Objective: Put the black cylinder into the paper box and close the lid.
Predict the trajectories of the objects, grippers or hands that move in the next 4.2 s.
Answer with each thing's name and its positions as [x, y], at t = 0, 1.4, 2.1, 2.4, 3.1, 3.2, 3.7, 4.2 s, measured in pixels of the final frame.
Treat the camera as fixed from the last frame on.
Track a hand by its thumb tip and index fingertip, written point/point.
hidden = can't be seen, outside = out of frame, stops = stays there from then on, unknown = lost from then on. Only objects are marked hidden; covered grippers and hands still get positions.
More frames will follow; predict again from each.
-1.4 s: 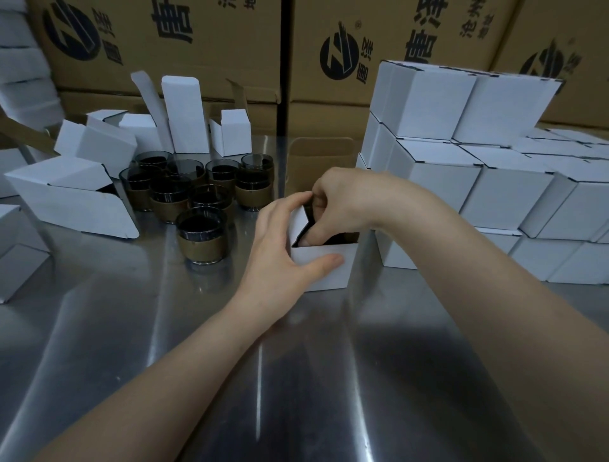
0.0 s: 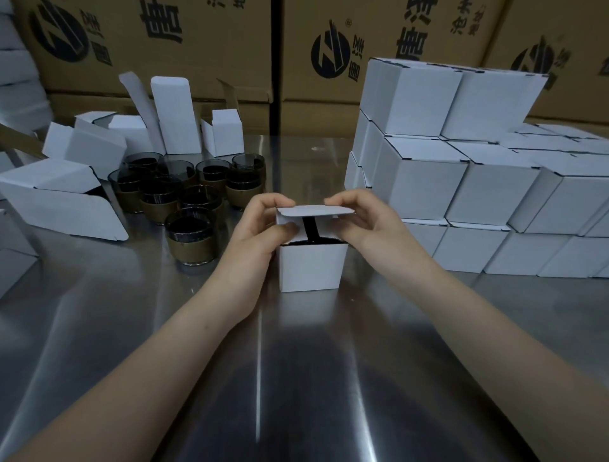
left hand: [293, 226]/[296, 208] [317, 256]/[312, 214] [316, 237]/[314, 211] [319, 238]/[316, 216] [305, 225]/[316, 216] [302, 229]/[317, 215] [303, 231]/[324, 223] [305, 237]/[326, 225]
right hand: [328, 221]/[326, 208] [320, 255]/[318, 222] [327, 239]/[318, 215] [326, 242]/[317, 221] [327, 228]/[318, 222] [327, 228]/[318, 222] [327, 231]/[320, 221] [323, 237]/[317, 218]

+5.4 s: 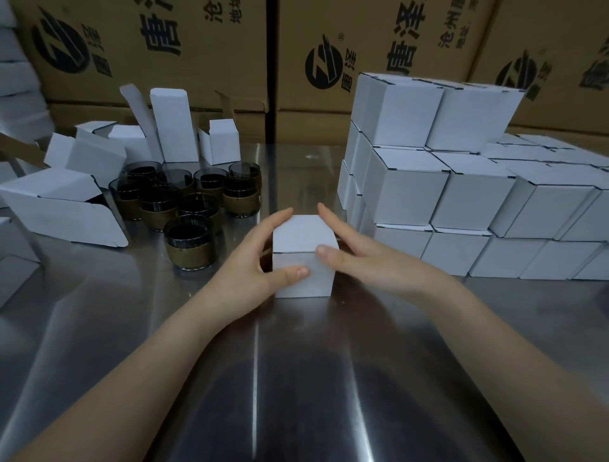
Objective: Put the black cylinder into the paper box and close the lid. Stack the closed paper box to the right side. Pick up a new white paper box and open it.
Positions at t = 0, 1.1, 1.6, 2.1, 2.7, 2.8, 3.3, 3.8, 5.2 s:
white paper box: [304, 256] [298, 247] hidden hidden [526, 121] [526, 122] [519, 116] stops
white paper box: [60, 208] [60, 208] [60, 208] [60, 208] [60, 208] [60, 208] [60, 208] [60, 208] [63, 166]
left hand: [307, 270]/[293, 209] [318, 268]/[283, 185] unknown
right hand: [314, 245]/[315, 201] [300, 251]/[303, 218] unknown

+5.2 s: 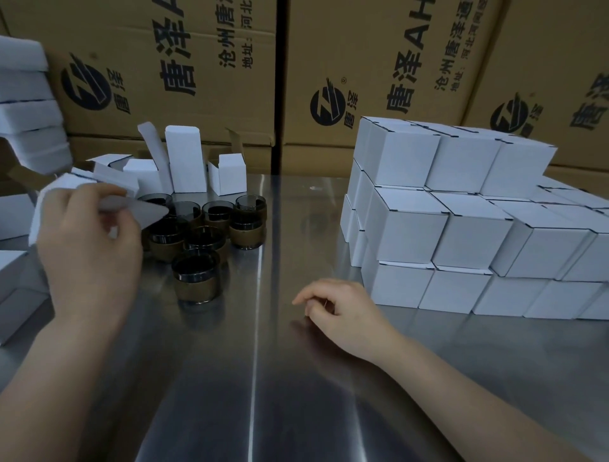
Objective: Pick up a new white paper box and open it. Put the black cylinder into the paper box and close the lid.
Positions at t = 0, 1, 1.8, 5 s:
white paper box: [81, 202] [291, 264] [300, 275] [308, 294]
black cylinder cup with brown sleeve: [196, 278] [196, 278] [196, 278] [186, 231]
left hand: [117, 209]/[127, 188] [223, 231]/[225, 171] [320, 279]/[280, 227] [313, 296]/[290, 232]
right hand: [311, 299]/[292, 303] [305, 314]/[324, 216] [284, 306]/[321, 250] [169, 199]/[185, 178]

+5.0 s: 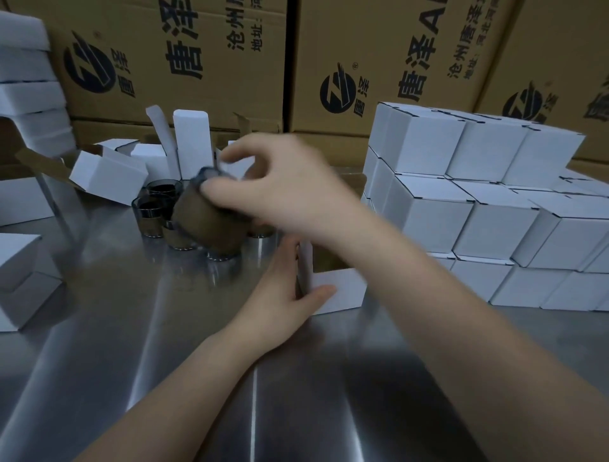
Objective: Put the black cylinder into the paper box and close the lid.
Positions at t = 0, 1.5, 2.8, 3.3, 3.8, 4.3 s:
black cylinder cup with brown sleeve: [213, 214] [331, 255] [334, 265] hidden hidden hidden
left hand: [334, 284]/[311, 219] [324, 289]/[313, 226] [327, 289]/[324, 238] [307, 260]/[326, 252] [308, 260]/[325, 240] [307, 255]/[323, 257]
right hand: [198, 181]/[210, 159] [348, 263]/[325, 237] [343, 249]/[361, 220] [341, 257]/[349, 214] [359, 256]/[343, 244] [341, 266]/[338, 252]

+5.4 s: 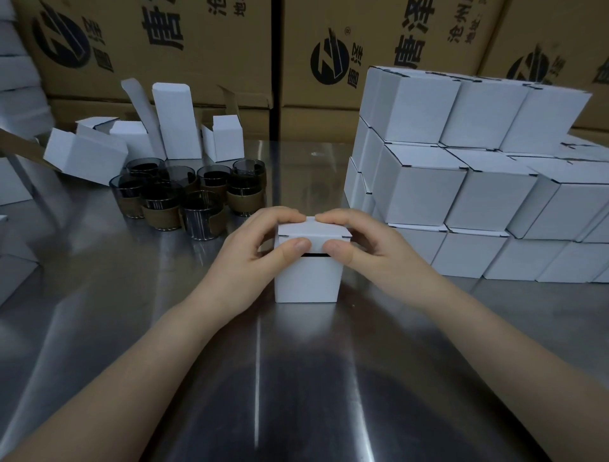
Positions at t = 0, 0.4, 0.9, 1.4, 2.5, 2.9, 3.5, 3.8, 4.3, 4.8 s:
white paper box: [310, 261] [310, 262] [310, 261] [308, 261] [304, 260] [305, 260] [308, 257] [311, 256] [308, 255] [355, 205]
left hand: [304, 241]/[306, 222] [307, 243]/[315, 220] [301, 240]/[318, 224] [293, 234]/[315, 226] [294, 247]/[301, 205] [295, 246]/[295, 194] [320, 275]/[296, 201] [318, 286]/[308, 216] [326, 289]/[306, 223] [345, 282]/[294, 169]
right hand: [323, 240]/[310, 220] [324, 245]/[313, 227] [326, 238]/[314, 229] [330, 231]/[313, 229] [317, 257]/[311, 225] [313, 252]/[319, 204] [319, 254]/[311, 221] [315, 263]/[306, 236] [278, 279]/[310, 244] [347, 204]/[373, 177]

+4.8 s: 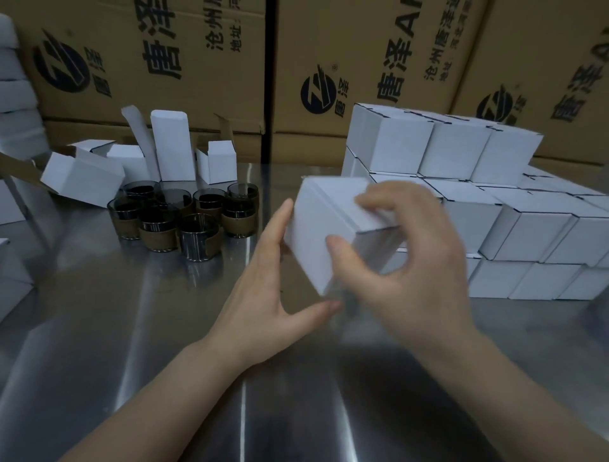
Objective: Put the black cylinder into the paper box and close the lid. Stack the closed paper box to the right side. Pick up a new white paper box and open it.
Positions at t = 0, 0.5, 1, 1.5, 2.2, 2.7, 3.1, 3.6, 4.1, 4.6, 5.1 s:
white paper box: [344, 233] [434, 146] [408, 153] [413, 158] stops
white paper box: [11, 280] [11, 280] [11, 280] [11, 280] [11, 280] [79, 238] [135, 205] [268, 267] [291, 275] [289, 275] [285, 274]
left hand: [336, 302]/[290, 200] [315, 300]/[325, 295] [312, 300]/[319, 300] [303, 289]/[312, 291] unknown
right hand: [338, 233]/[360, 209] [421, 120]/[444, 107] [389, 137]/[416, 119] [375, 155]/[383, 139] unknown

